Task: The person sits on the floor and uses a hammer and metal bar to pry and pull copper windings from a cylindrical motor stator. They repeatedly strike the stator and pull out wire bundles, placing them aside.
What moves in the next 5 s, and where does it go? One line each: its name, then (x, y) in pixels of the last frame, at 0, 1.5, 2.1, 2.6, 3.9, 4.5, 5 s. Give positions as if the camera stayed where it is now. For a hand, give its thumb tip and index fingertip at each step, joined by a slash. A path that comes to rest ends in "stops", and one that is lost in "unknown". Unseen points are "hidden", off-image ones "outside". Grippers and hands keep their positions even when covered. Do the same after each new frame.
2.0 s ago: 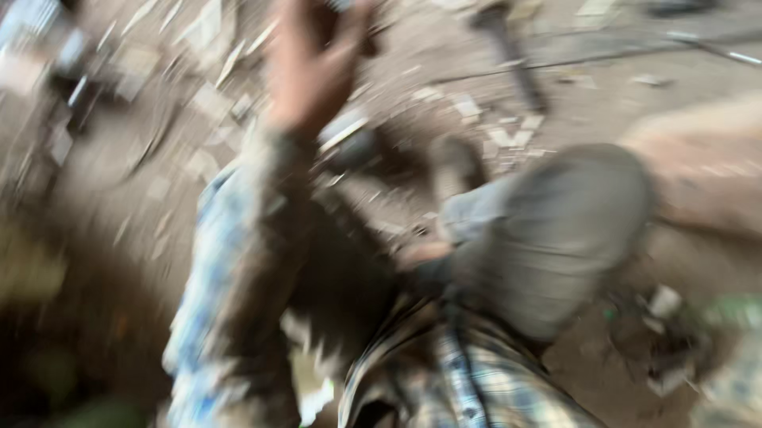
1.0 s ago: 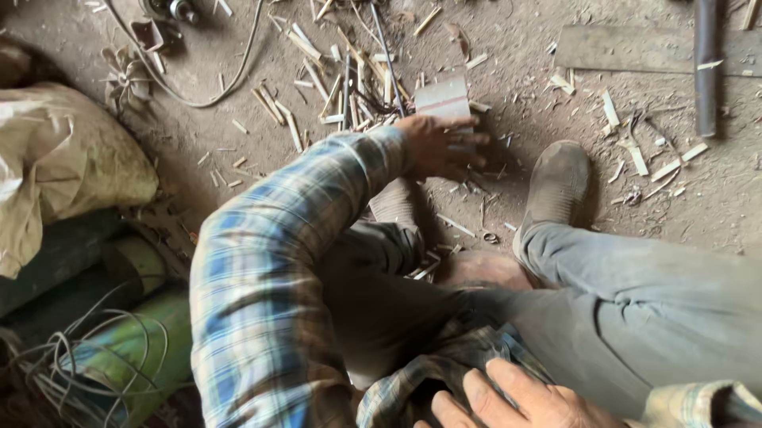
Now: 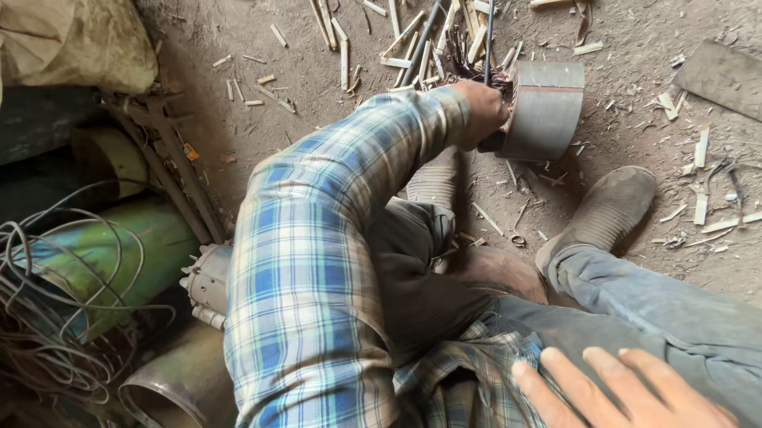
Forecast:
grey cylindrical motor stator: (541, 111) (533, 96) (533, 96) (533, 96) (533, 89) (546, 90) (550, 90)
left hand: (470, 138)/(476, 124) (462, 115)/(453, 119) (459, 89)/(457, 87) (396, 53)/(376, 67) (317, 43)/(319, 38) (444, 99)/(457, 88) (276, 75)/(263, 60)
right hand: (559, 421)/(529, 367) (591, 378)/(545, 313) (580, 372)/(561, 311) (596, 338)/(585, 277) (460, 108)/(450, 96) (466, 124)/(483, 101) (483, 111)/(475, 102)

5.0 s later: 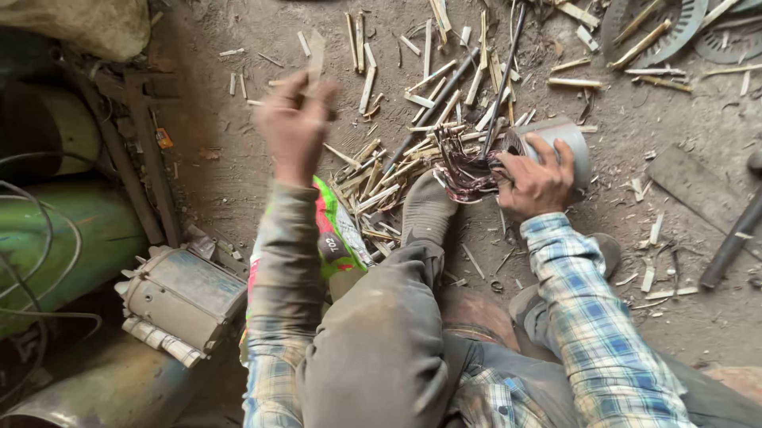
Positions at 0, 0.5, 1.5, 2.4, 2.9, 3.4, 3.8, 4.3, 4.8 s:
grey cylindrical motor stator: (554, 155) (551, 154) (549, 151) (547, 154) (548, 140) (548, 136) (546, 140) (543, 133) (537, 147)
thin copper wire strand: hidden hidden (460, 161) (399, 172) (442, 140) (468, 169) (474, 221) (447, 176) (449, 168)
left hand: (327, 85)/(315, 67) (448, 145)/(457, 138) (486, 165)/(490, 157) (368, 130)/(370, 145) (454, 132)/(464, 140) (465, 178)/(476, 174) (466, 237)/(484, 226) (442, 170)/(451, 168) (446, 163)/(456, 165)
right hand: (501, 162)/(496, 152) (498, 161)/(496, 150) (503, 161)/(499, 161) (485, 168)/(498, 173) (495, 173)/(515, 129) (535, 163)/(530, 126) (541, 161)/(535, 125) (516, 157)/(508, 149) (472, 186)/(475, 175)

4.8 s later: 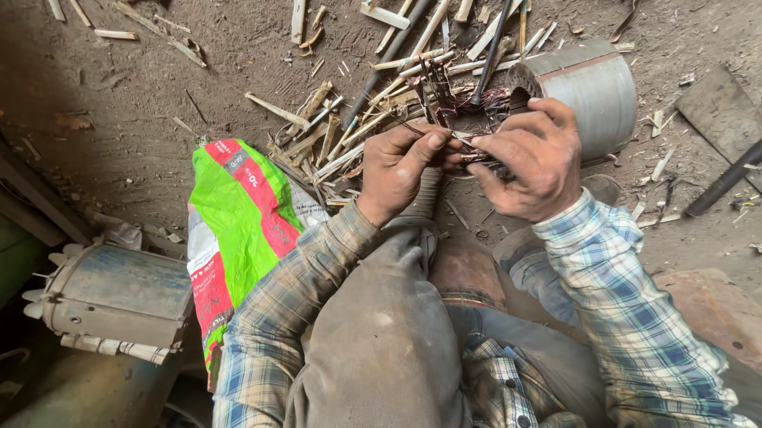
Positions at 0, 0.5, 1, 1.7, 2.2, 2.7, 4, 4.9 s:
thin copper wire strand: (443, 134) (457, 138) (448, 170) (465, 138) (467, 134) (440, 165) hidden outside
left hand: (439, 129)/(453, 128) (446, 118)/(456, 128) (471, 178)/(481, 165) (471, 123)/(478, 145) (468, 125)/(478, 138) (431, 168)/(461, 184) (156, 362)/(206, 352) outside
right hand: (474, 157)/(481, 146) (482, 162)/(493, 158) (519, 169)/(501, 180) (516, 213)/(521, 211) (536, 209)/(530, 201) (519, 177)/(522, 166) (492, 128)/(489, 125) outside

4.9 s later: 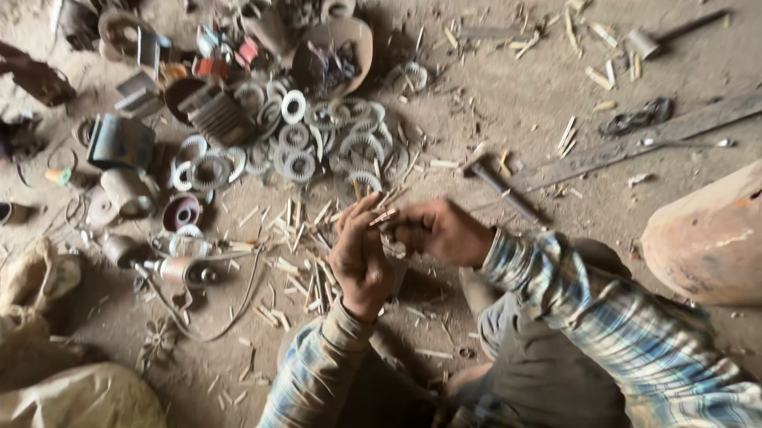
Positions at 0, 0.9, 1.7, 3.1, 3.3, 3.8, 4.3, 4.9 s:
thin copper wire strand: (383, 219) (660, 154) hidden hidden hidden hidden hidden hidden
left hand: (371, 226)/(378, 205) (387, 251)/(380, 215) (326, 276)/(322, 276) (353, 305)/(346, 311) (360, 302)/(352, 310) (353, 302)/(349, 307) (316, 291)/(320, 294) (363, 314)/(358, 315)
right hand: (397, 236)/(389, 234) (654, 158)/(642, 161) (462, 242)/(457, 213) (438, 311)/(412, 296) (431, 307)/(404, 299) (419, 311)/(395, 303) (434, 301)/(403, 290) (442, 307)/(416, 286)

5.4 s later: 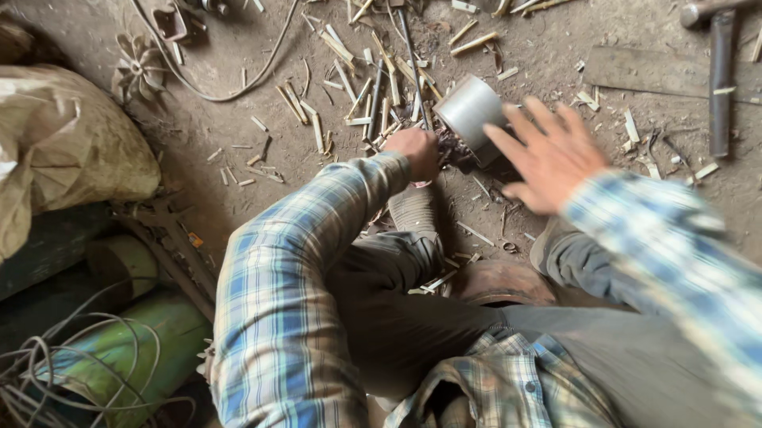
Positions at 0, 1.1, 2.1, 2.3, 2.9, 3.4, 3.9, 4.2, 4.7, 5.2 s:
left hand: (425, 162)/(420, 160) (444, 147)/(421, 148) (425, 165)/(426, 153) (450, 156)/(446, 140) (412, 158)/(409, 148) (444, 194)/(455, 179) (457, 192)/(462, 158) (445, 186)/(452, 146) (437, 151)/(435, 120) (460, 139)/(470, 130)
right hand: (506, 193)/(491, 126) (471, 168)/(450, 111) (443, 154)/(433, 149) (449, 149)/(437, 141) (444, 141)/(438, 128) (428, 140)/(430, 130) (429, 143)/(434, 125) (429, 133)/(437, 127) (431, 132)/(437, 123) (455, 135)/(454, 119)

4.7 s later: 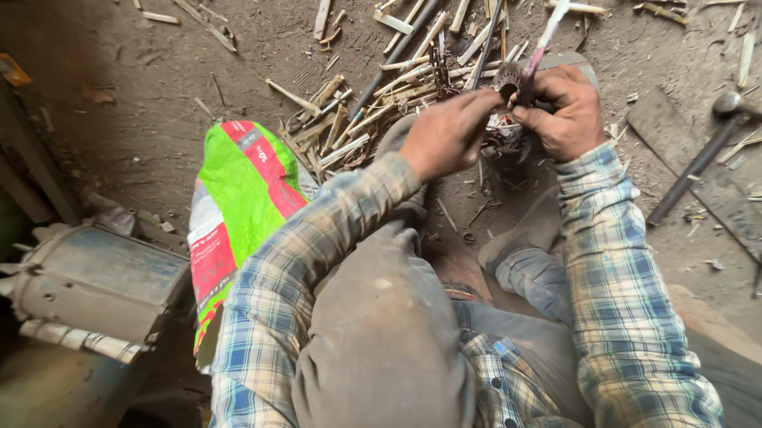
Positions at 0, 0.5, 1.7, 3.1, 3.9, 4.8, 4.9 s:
grey cylindrical motor stator: (554, 95) (546, 89) (554, 82) (557, 91) (558, 118) stops
copper wire bundle: hidden hidden hidden (90, 45) outside outside hidden
left hand: (490, 127)/(514, 90) (503, 117)/(519, 113) (213, 10)/(211, 50) (7, 17)/(38, 5) unknown
right hand: (501, 102)/(510, 92) (521, 119)/(530, 99) (510, 106)/(520, 102) (507, 114)/(517, 93) unknown

